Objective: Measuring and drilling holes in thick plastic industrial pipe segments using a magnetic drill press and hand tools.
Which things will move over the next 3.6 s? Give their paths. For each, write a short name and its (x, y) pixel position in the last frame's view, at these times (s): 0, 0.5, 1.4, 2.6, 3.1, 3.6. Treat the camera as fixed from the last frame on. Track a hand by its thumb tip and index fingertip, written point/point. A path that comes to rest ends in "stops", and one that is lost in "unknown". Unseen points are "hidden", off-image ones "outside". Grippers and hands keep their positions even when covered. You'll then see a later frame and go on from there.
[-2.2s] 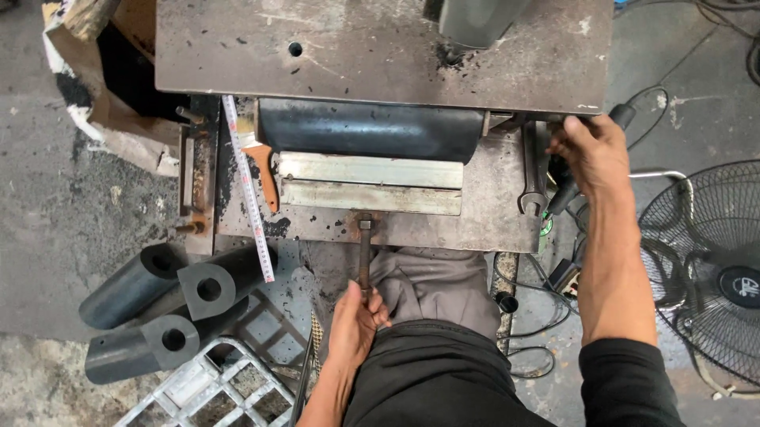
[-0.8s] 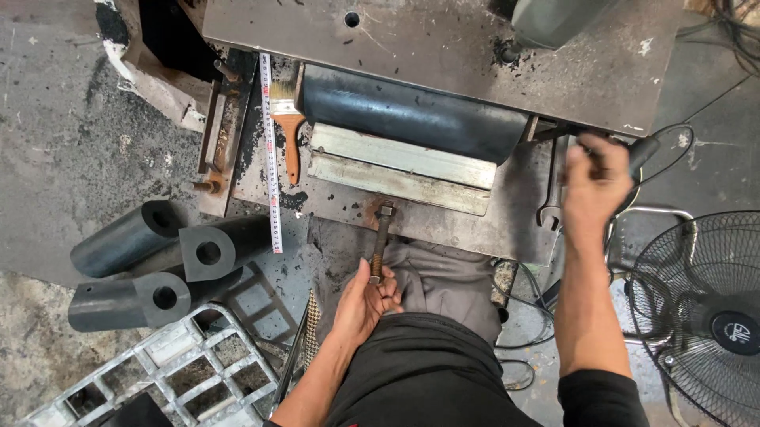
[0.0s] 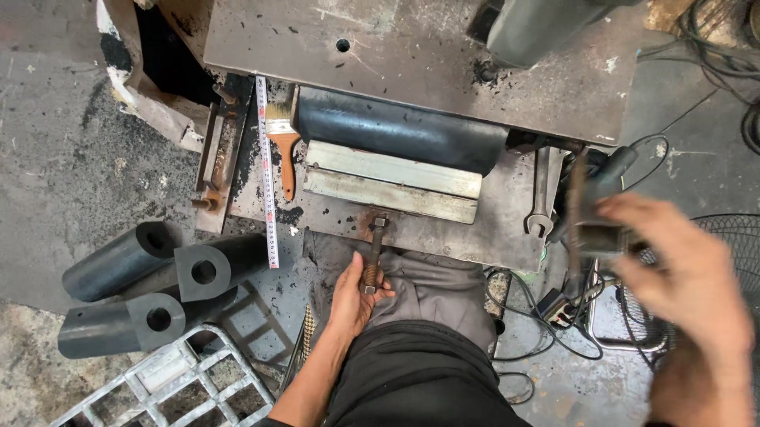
double square-tube steel clamp block: (392, 181) (399, 191) (477, 223) outside outside outside
rusty plate with square steel tube: (590, 235) (598, 80) stops
left hand: (355, 254)/(377, 264) (308, 196)/(293, 179) (416, 184)/(407, 183) (148, 35)/(177, 34) outside outside
right hand: (608, 249)/(601, 207) (584, 169)/(590, 148) (524, 267)/(545, 239) (741, 80)/(741, 75) unknown

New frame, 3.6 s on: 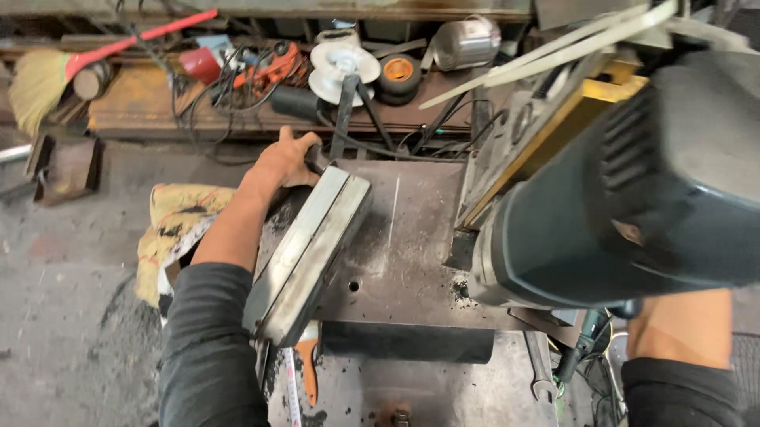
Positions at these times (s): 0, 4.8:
left hand: (318, 184)/(320, 139) outside

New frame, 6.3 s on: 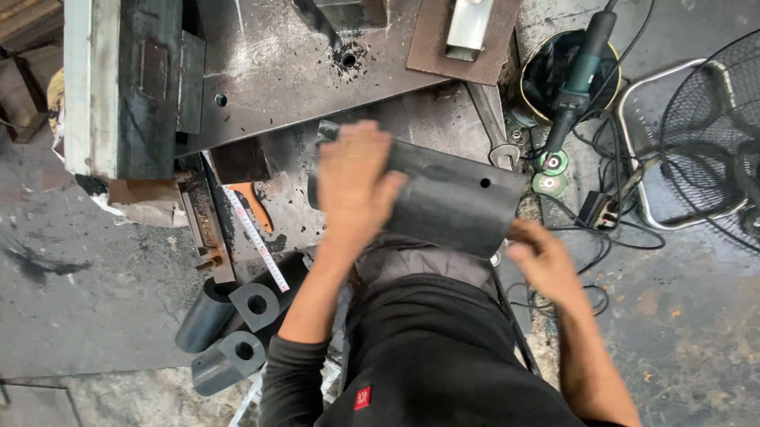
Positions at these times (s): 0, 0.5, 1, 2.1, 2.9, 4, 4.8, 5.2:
dark plastic pipe segment with drilled holes: (419, 196) (412, 197) (383, 200) (367, 218) (426, 215) (442, 189) (476, 175) (485, 167)
white measuring tape strip: (247, 225) (247, 225) (247, 225) (247, 225) (247, 225) (221, 195) (477, 132) (465, 141)
steel open-end wrench: (493, 128) (493, 128) (486, 109) (480, 113) stops
left hand: (402, 173)/(382, 135) (331, 158)/(328, 148) (344, 148)/(323, 145) (377, 144)/(354, 133) (308, 189)/(309, 175) (288, 323)/(296, 315) (322, 189)/(322, 183) (326, 192)/(324, 191)
right hand: (513, 245)/(514, 224) (521, 177)/(533, 146) (509, 125)/(519, 105) (525, 185)/(538, 167) (557, 172)/(552, 179) (566, 195)/(568, 161) (574, 102)/(572, 100) (560, 113)/(564, 103)

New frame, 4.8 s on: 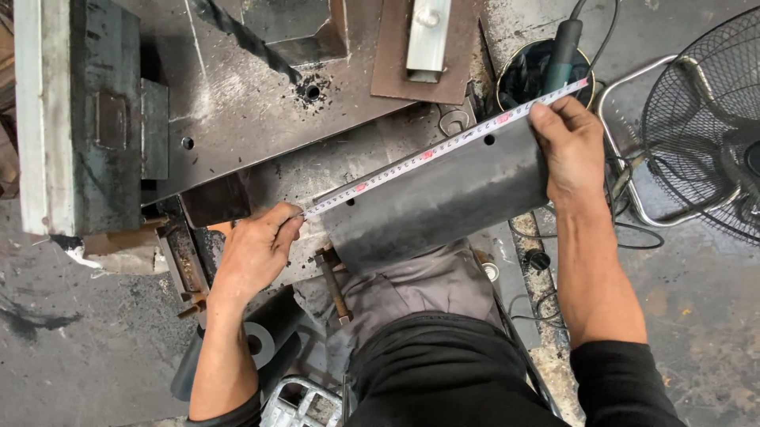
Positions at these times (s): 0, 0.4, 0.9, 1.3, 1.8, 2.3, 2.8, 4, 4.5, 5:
white measuring tape strip: (445, 147) (434, 157) (435, 157) (434, 159) (418, 168) (410, 174) (409, 175) (423, 161) (429, 160) (434, 156)
right hand: (537, 105)/(536, 103) (525, 117)/(528, 107) (523, 118)/(524, 110) (524, 120)/(524, 111) (539, 120)/(538, 110) (542, 123)/(536, 114) (543, 124)/(541, 121) (519, 119)/(518, 111) (516, 123)/(515, 116) (526, 119)/(519, 112)

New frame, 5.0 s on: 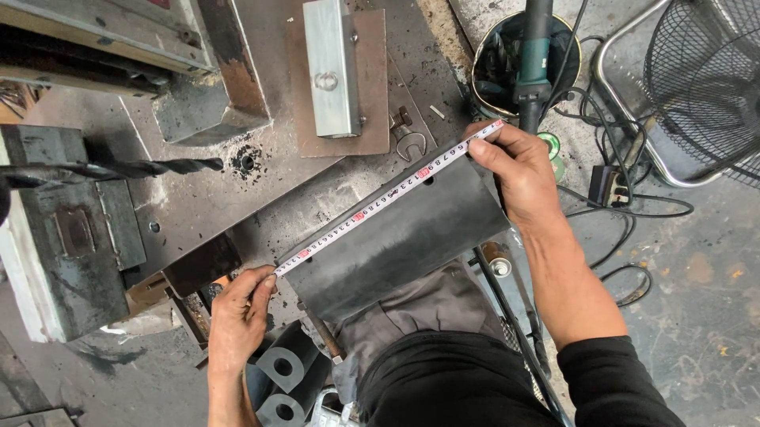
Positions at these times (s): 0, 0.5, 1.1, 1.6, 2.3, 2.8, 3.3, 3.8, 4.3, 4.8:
white measuring tape strip: (388, 197) (395, 191) (209, 365) (218, 318) (191, 333) stops
green corded die grinder: (534, 59) (534, 59) (534, 59) (534, 59) (648, 286) (493, 220) (551, 136) (601, 64) (548, 53) (544, 53)
left hand: (274, 281)/(276, 273) (277, 272)/(279, 265) (302, 395)/(309, 389) (256, 352)/(259, 348) (239, 369)/(176, 350) outside/(372, 401) (579, 251)/(565, 183) (614, 193)/(526, 118) (488, 191)/(464, 144) (503, 193)/(482, 149)
right hand: (473, 147)/(467, 137) (477, 145)/(473, 140) (525, 113)/(550, 101) (575, 125)/(579, 124) (575, 306)/(576, 279) outside/(404, 291) (521, 270)/(482, 145) (389, 200)/(388, 165) (417, 178)/(426, 136) (423, 164)/(440, 110)

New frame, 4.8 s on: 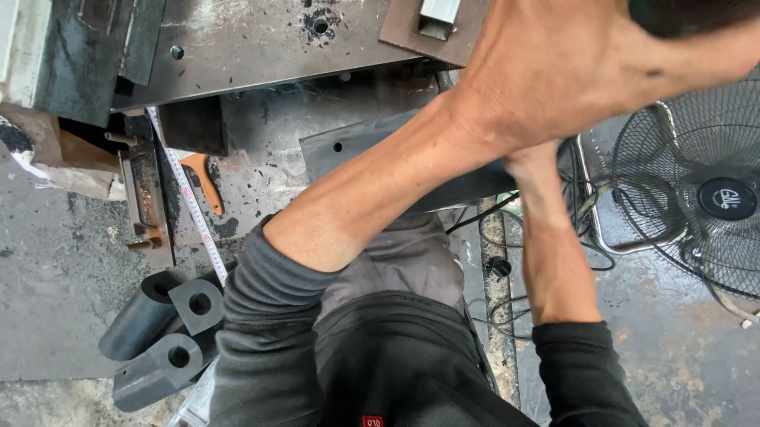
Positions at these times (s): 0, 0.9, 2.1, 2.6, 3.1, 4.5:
green corded die grinder: (689, 17) (694, 18) (701, 12) (470, 32) (421, 40) (399, 46)
left hand: (706, 56)/(711, 7) (714, 65)/outside (749, 100)/outside (425, 133)/(338, 49) (373, 122)/(287, 59) (364, 112)/(276, 57)
right hand: (508, 103)/(540, 63) (515, 112)/(545, 76) (460, 120)/(472, 79) (366, 164)/(372, 113) (359, 152)/(356, 119) (357, 159)/(354, 125)

